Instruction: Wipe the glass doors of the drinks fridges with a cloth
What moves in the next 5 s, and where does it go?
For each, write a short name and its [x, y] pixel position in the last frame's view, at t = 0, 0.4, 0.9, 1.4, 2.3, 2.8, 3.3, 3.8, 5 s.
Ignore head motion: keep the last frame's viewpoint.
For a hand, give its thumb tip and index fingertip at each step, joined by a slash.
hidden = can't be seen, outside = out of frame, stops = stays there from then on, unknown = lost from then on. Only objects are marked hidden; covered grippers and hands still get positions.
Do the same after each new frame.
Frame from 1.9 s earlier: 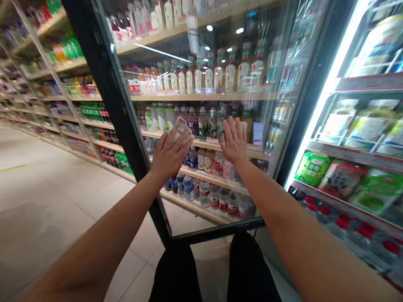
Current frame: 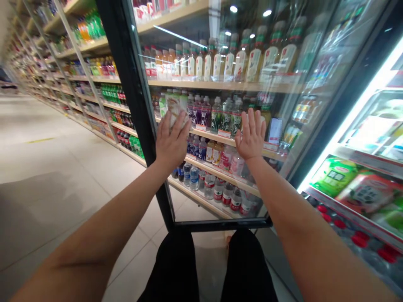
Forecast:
stained white cloth: [174, 109] [175, 107] [175, 102] [180, 106] [166, 91] [170, 88] [178, 87] [196, 90] [186, 55]
left hand: [188, 140]/[195, 122] [185, 136]/[192, 118] [188, 133]/[195, 115] [188, 135]/[199, 118] [181, 124]/[188, 105] [184, 119]/[190, 100] [189, 117]/[199, 97] [199, 115]/[209, 100] [200, 100]/[207, 80]

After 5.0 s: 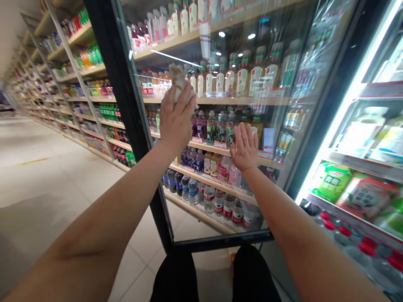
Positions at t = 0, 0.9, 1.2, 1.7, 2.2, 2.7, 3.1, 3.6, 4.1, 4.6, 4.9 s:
stained white cloth: [179, 81] [188, 97] [192, 102] [204, 123] [200, 118] [225, 120] [227, 97] [211, 62] [199, 46] [215, 40] [249, 19]
left hand: [194, 118]/[200, 99] [195, 127]/[204, 112] [195, 129]/[205, 115] [201, 140]/[201, 120] [179, 131]/[175, 107] [183, 132]/[177, 109] stops
right hand: [232, 144]/[233, 128] [232, 144]/[233, 127] [233, 145]/[234, 128] [204, 149]/[195, 134] [186, 149]/[185, 138] [219, 138]/[215, 119] [219, 120]/[213, 96] [203, 99]/[192, 73] [206, 90]/[191, 68] [211, 81]/[201, 57] [233, 57]/[233, 31]

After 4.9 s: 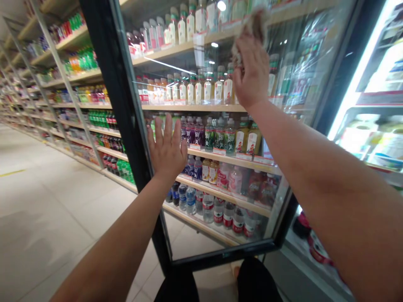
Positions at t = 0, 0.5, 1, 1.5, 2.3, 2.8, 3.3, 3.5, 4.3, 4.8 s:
stained white cloth: [253, 31] [272, 45] [281, 52] [286, 66] [285, 77] [280, 89] [264, 105] [277, 108] [258, 106] [249, 105]
right hand: [237, 67]/[236, 42] [251, 71]/[254, 47] [256, 77]/[260, 52] [260, 88]/[264, 64] [263, 99]/[267, 76] [259, 111]/[259, 90] [251, 129]/[247, 109] [261, 128]/[261, 106] [247, 132]/[240, 112] [237, 132]/[231, 111]

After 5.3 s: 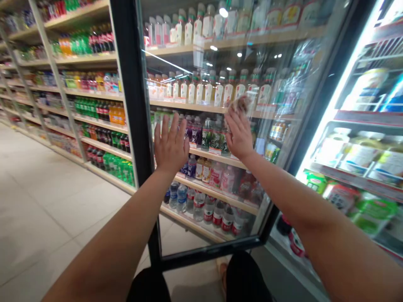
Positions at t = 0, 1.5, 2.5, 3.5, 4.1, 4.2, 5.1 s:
stained white cloth: [240, 108] [231, 122] [216, 152] [240, 138] [244, 131] [226, 143] [204, 141]
right hand: [229, 132]/[222, 114] [223, 147]/[215, 132] [219, 166]/[207, 159] [236, 159]/[229, 145] [233, 151]/[229, 134] [225, 158]/[216, 146] [204, 160]/[193, 150]

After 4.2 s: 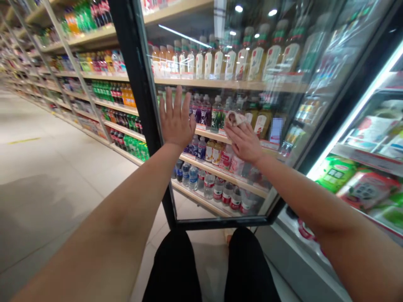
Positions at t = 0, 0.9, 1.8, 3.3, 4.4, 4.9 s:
stained white cloth: [236, 122] [211, 119] [217, 115] [234, 89] [214, 90] [232, 51]
right hand: [234, 139]/[224, 124] [210, 140]/[199, 128] [217, 136]/[205, 125] [223, 117]/[215, 99] [211, 115]/[199, 100] [223, 93]/[216, 71]

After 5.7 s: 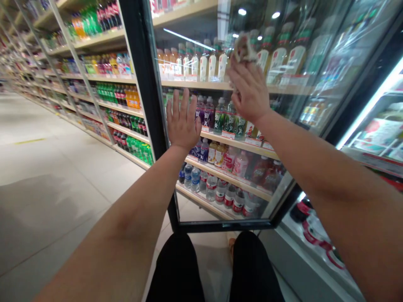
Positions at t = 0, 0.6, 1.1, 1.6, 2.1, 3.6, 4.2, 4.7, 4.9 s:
stained white cloth: [244, 51] [271, 24] [278, 65] [234, 134] [226, 137] [236, 103] [231, 119] [234, 136] [245, 130]
right hand: [233, 94]/[225, 72] [256, 41]/[257, 12] [253, 95]/[252, 75] [230, 150]/[221, 139] [226, 155]/[215, 146] [233, 122]/[223, 106] [233, 141]/[220, 132] [236, 153]/[225, 146] [239, 150]/[231, 139]

